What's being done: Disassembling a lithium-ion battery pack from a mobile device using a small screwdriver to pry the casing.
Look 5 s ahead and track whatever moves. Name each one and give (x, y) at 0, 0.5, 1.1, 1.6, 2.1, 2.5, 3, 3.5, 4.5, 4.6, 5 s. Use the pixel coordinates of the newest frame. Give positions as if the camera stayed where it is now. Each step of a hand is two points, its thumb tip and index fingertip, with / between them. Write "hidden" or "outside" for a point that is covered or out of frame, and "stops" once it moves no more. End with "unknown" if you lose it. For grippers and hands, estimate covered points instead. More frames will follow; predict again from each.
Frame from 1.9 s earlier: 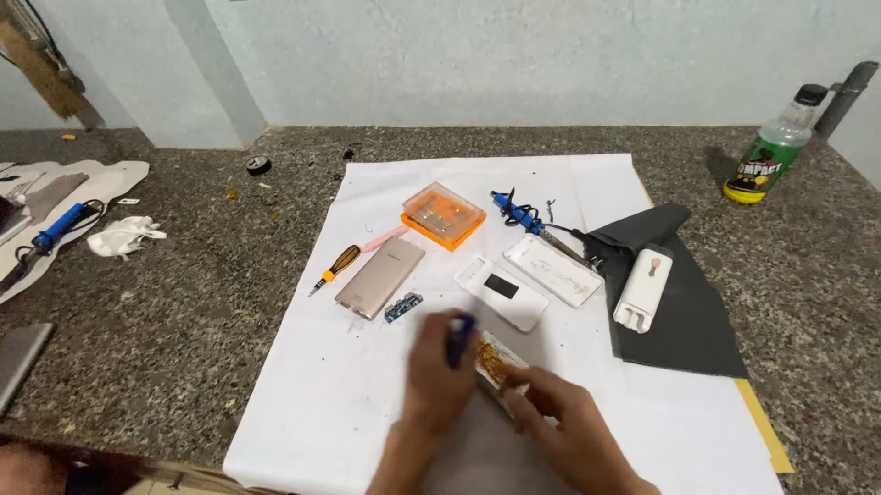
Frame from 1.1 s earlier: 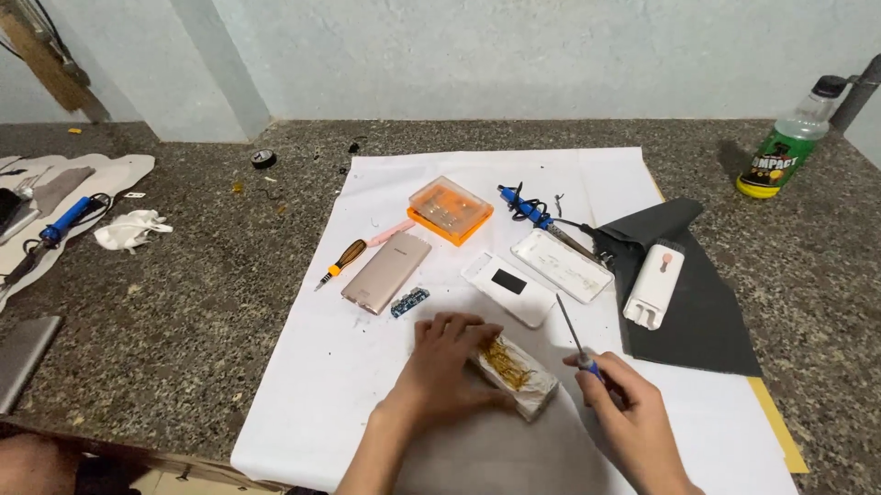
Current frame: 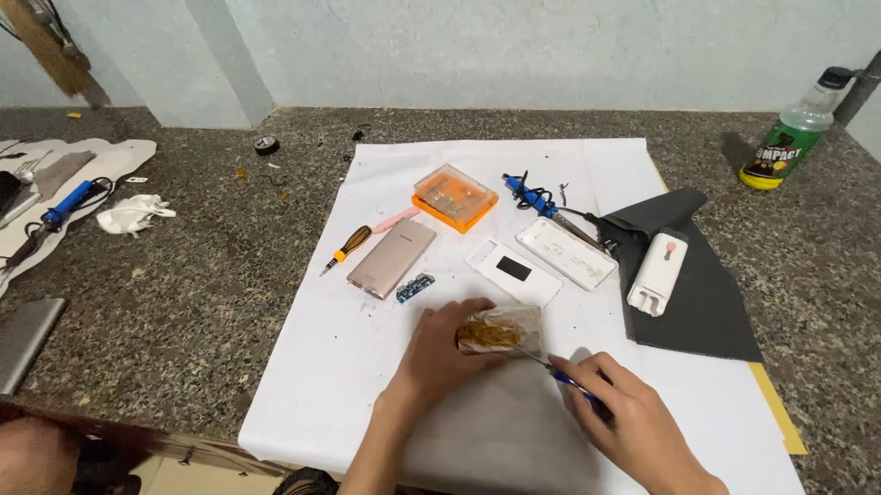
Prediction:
blue-handled screwdriver: (556, 373) (548, 374) (549, 370) (569, 376) (550, 378) (542, 370) (534, 365) stops
right hand: (571, 393)/(548, 358) (560, 395)/(542, 363) (560, 389)/(543, 357) (574, 391)/(566, 375) (563, 397)/(543, 370) (565, 389)/(536, 356) (547, 380)/(523, 351) (553, 384)/(522, 352) (539, 372)/(520, 346) (538, 374)/(523, 351) (541, 375)/(522, 354)

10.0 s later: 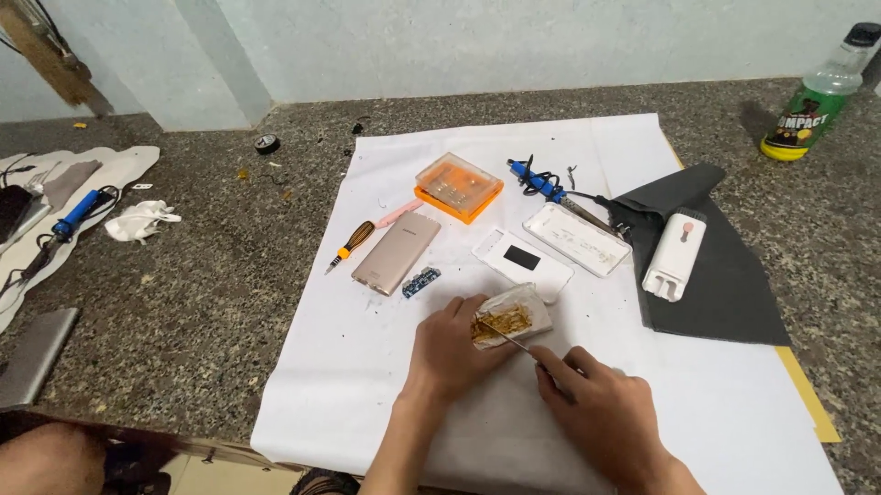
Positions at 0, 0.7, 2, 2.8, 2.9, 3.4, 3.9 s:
silver battery pack with amber tape: (509, 318) (508, 316) (509, 315) (508, 315) (508, 315) (495, 305) (497, 307)

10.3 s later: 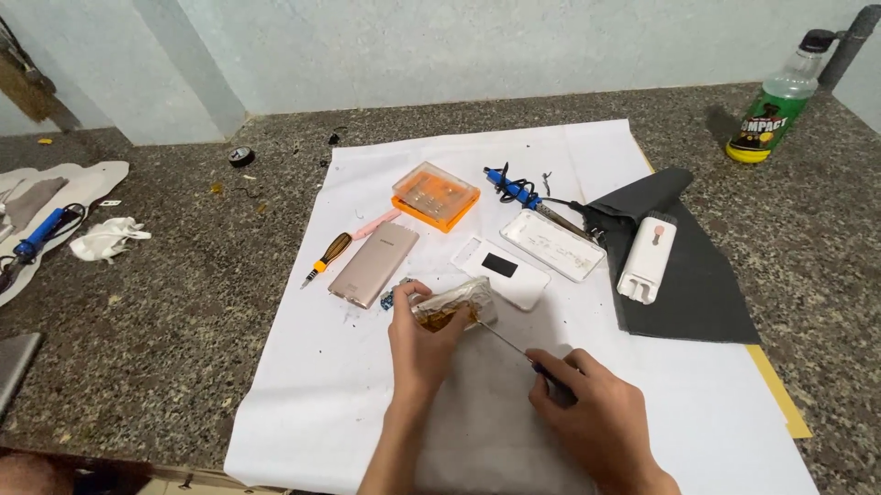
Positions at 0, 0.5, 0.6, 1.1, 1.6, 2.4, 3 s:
silver battery pack with amber tape: (456, 305) (463, 305) (465, 305) (464, 307) (465, 306) (475, 307) (477, 306)
left hand: (466, 311)/(431, 296) (454, 318)/(447, 298) (453, 319)/(448, 299) (450, 316)/(447, 300) (451, 319)/(447, 303) (462, 316)/(451, 293) (465, 315)/(454, 294)

